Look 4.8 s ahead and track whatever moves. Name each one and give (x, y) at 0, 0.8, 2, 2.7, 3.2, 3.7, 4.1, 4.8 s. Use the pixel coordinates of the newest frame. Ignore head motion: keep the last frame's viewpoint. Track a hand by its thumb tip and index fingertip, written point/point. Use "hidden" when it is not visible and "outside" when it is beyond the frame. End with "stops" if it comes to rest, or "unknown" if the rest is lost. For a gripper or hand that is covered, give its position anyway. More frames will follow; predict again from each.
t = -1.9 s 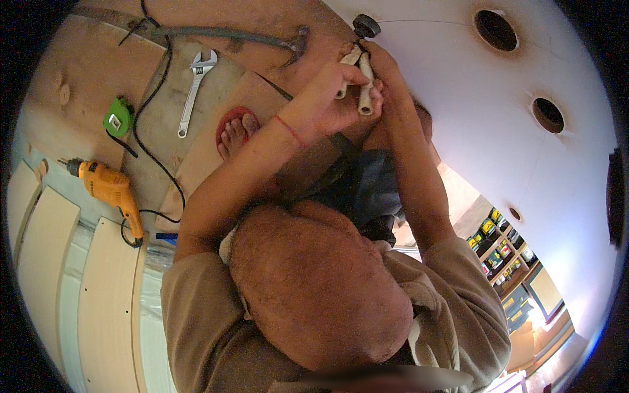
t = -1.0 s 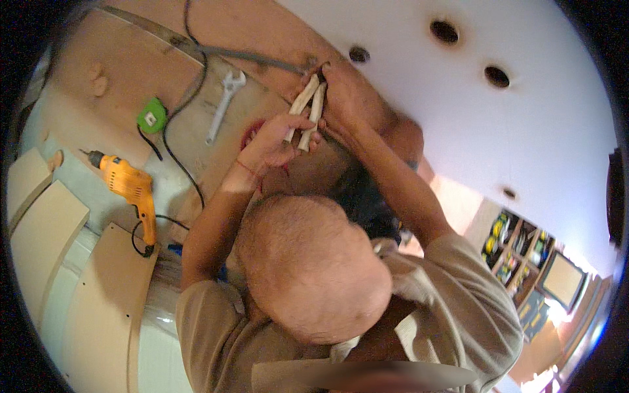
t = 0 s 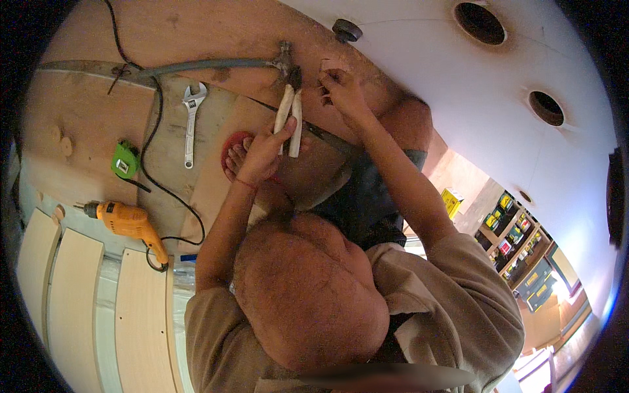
white-handled pliers: (292, 103) (316, 99) (320, 105) (318, 101) (340, 87) (346, 89) (354, 85) (330, 84)
left hand: (294, 123)/(300, 128) (319, 123)/(317, 124) (307, 125)/(325, 117) (310, 115)/(325, 113) (345, 99)/(353, 100) (355, 96)/(361, 100) (361, 89)/(369, 92) (331, 99)/(340, 97)
right hand: (321, 75)/(323, 74) (333, 75)/(330, 75) (349, 57)/(336, 59) (343, 57)/(327, 58) (341, 48)/(325, 57) (343, 48)/(331, 61) (346, 42)/(332, 53) (339, 49)/(324, 54)

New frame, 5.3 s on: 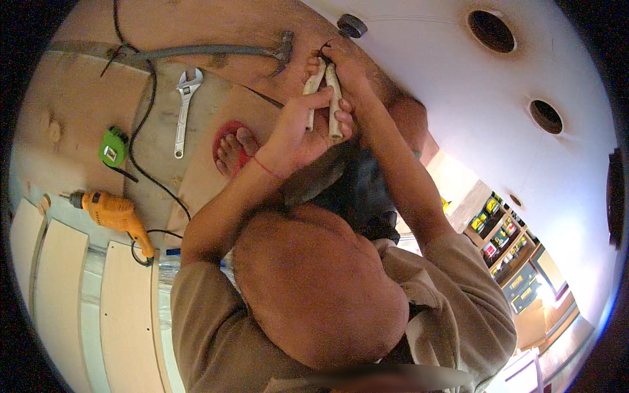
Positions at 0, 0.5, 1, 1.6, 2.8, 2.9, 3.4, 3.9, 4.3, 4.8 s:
white-handled pliers: (324, 86) (335, 74) (345, 72) (318, 78) (276, 113) (272, 116) (221, 73) (202, 17) (212, 14) (212, 14)
round dark hole saw base: (352, 26) (352, 26) (352, 26) (352, 26) (315, 54) (316, 53) (328, 49) (351, 52) (342, 67) (318, 75)
small bent nail: (325, 45) hidden hidden hidden hidden hidden hidden hidden hidden outside
left hand: (331, 88)/(342, 88) (342, 70)/(353, 75) (355, 64)/(362, 70) (321, 91)/(334, 83) (265, 136)/(280, 125) (262, 138)/(275, 126) (228, 99)/(230, 94) (218, 20)/(224, 26) (229, 32)/(216, 39) (320, 96)/(302, 69)
right hand: (326, 47)/(315, 54) (330, 33)/(322, 38) (337, 29)/(333, 38) (332, 40)/(319, 48) (300, 60)/(304, 47) (296, 64)/(312, 44) (305, 62)/(332, 32) (330, 64)/(357, 30) (327, 69)/(340, 50) (347, 62)/(315, 69)

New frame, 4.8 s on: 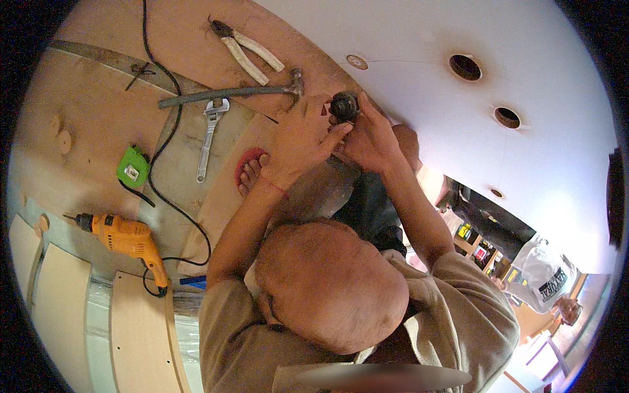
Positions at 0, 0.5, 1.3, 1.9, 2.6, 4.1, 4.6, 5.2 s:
round dark hole saw base: (344, 106) (373, 101) (453, 149) (489, 192) (510, 144) (452, 203) (447, 220) (464, 252)
silver adjustable wrench: (209, 139) (209, 139) (209, 139) (209, 139) (209, 139) (209, 139) (166, 100) (370, 79)
dark hole saw blade ring: hidden hidden (363, 91) (484, 265) hidden hidden hidden hidden
left hand: (345, 123)/(327, 101) (377, 112)/(358, 93) (393, 97)/(368, 85) (496, 245)/(487, 236) (532, 172)/(512, 149) (202, 152)/(183, 156) (164, 121)/(154, 123) (335, 74)/(326, 56)
right hand: (362, 95)/(335, 101) (375, 92)/(353, 92) (469, 128)/(443, 132) (509, 166)/(488, 181) (534, 152)/(509, 133) (455, 211)/(445, 192) (443, 224)/(443, 211) (455, 257)/(466, 244)

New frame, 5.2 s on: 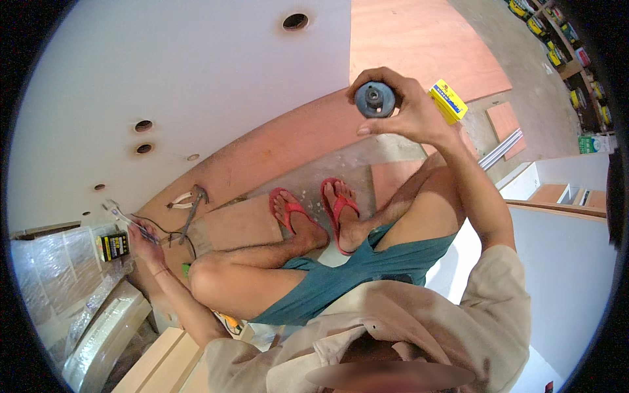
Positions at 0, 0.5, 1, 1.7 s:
round dark hole saw base: (374, 99) (339, 143) (310, 170) (308, 169)
silver adjustable wrench: (130, 222) (259, 157) (278, 185) (283, 188)
left hand: (133, 226)/(137, 219) (253, 159)/(259, 162) (282, 185)/(278, 179) (281, 189)/(278, 171)
right hand: (360, 131)/(358, 91) (328, 180)/(324, 137) (303, 203)/(293, 157) (300, 205)/(291, 154)

